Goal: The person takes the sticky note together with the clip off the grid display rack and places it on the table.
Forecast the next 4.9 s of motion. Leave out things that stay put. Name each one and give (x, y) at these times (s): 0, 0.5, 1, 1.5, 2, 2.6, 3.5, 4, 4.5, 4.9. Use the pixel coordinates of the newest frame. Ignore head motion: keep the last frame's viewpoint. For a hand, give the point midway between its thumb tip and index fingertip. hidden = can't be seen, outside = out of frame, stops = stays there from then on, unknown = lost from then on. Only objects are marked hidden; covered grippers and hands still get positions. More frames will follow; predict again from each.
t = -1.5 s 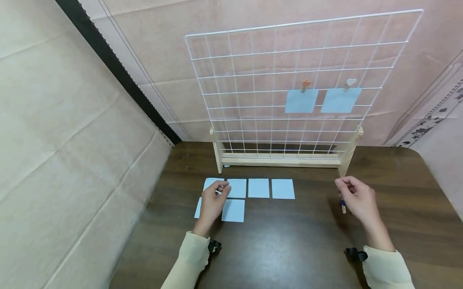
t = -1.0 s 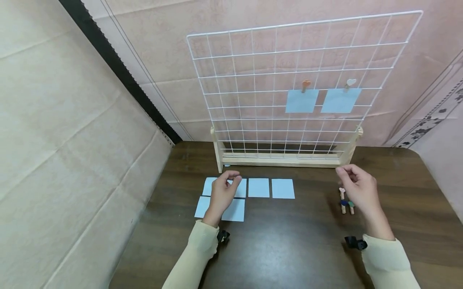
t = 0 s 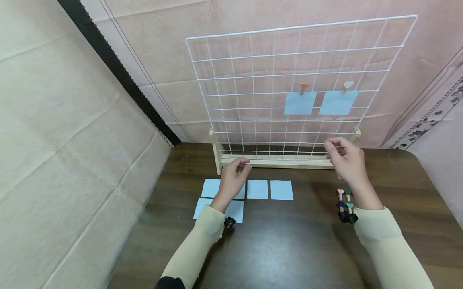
light blue sticky note: (300, 104) (300, 104) (300, 104) (300, 104) (300, 104) (300, 104) (299, 103) (295, 106) (291, 109) (290, 115)
wooden clip with orange heart: (304, 88) (304, 88) (304, 88) (304, 88) (304, 88) (304, 88) (303, 88) (307, 87) (313, 93) (316, 101)
left hand: (249, 163) (254, 153) (258, 141) (265, 132) (277, 120) (279, 110) (286, 107) (281, 110) (278, 113) (276, 119)
right hand: (325, 142) (322, 129) (317, 110) (314, 94) (312, 86) (304, 83) (301, 84) (305, 81) (314, 87) (316, 95)

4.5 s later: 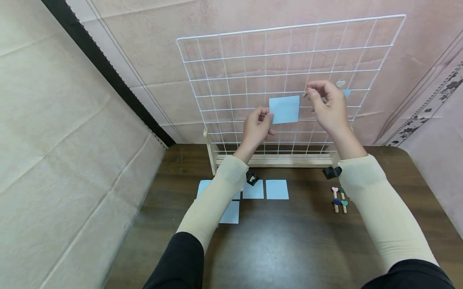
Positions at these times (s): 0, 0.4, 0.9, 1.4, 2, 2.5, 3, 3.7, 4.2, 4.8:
light blue sticky note: (284, 109) (283, 116) (278, 122) (273, 128) (269, 143) (263, 157) (259, 169) (259, 179) (254, 186) (253, 192)
wooden clip with orange heart: (306, 93) (309, 101) (312, 107) (311, 113) (315, 128) (325, 143) (336, 159) (344, 175) (350, 186) (354, 202)
left hand: (271, 113) (270, 120) (265, 126) (261, 133) (257, 147) (251, 159) (249, 171) (247, 181) (244, 187) (242, 194)
right hand: (307, 87) (309, 95) (310, 103) (306, 111) (310, 126) (321, 139) (331, 157) (340, 173) (345, 184) (351, 199)

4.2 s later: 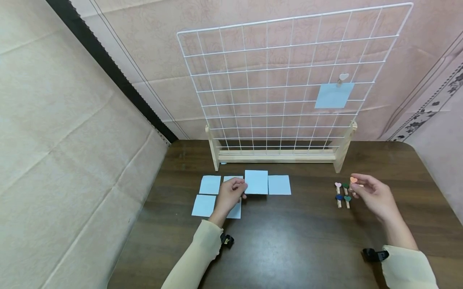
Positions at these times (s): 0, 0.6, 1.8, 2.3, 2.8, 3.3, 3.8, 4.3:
light blue sticky note: (256, 182) (255, 188) (254, 204) (255, 207) stops
wooden clip with orange heart: (353, 181) (357, 198) (355, 202) stops
left hand: (245, 183) (244, 190) (244, 201) (245, 203) (245, 204) (249, 200) (262, 182) (278, 164)
right hand: (349, 180) (354, 195) (356, 200) (354, 198) (352, 196) (347, 187) (347, 158) (354, 129)

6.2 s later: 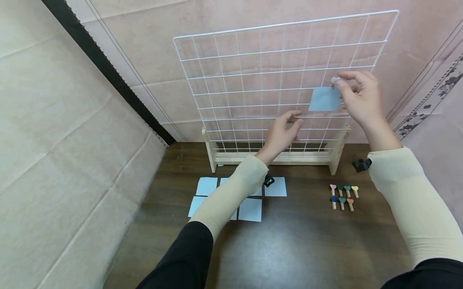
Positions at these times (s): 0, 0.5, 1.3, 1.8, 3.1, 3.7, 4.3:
light blue sticky note: (326, 99) (326, 99) (327, 100) (325, 101) (317, 118) (309, 132) (306, 142)
wooden clip with white heart: (334, 82) (334, 82) (334, 84) (335, 83) (340, 94) (339, 105) (341, 121)
left hand: (301, 116) (307, 105) (313, 102) (311, 103) (302, 121) (296, 133) (292, 144)
right hand: (336, 77) (334, 76) (331, 79) (334, 78) (338, 90) (335, 101) (337, 117)

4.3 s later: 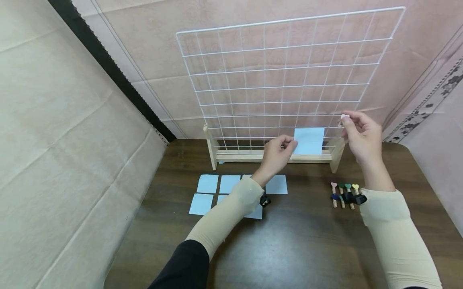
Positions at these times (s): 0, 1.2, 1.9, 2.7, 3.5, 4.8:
light blue sticky note: (308, 140) (293, 157) (291, 172) (286, 185) (283, 195) (279, 210)
wooden clip with white heart: (344, 119) (347, 147) (351, 167) (356, 186) (358, 198) (357, 202)
left hand: (295, 142) (281, 157) (279, 171) (274, 183) (272, 194) (270, 207)
right hand: (340, 115) (343, 143) (350, 163) (352, 183) (358, 194) (358, 198)

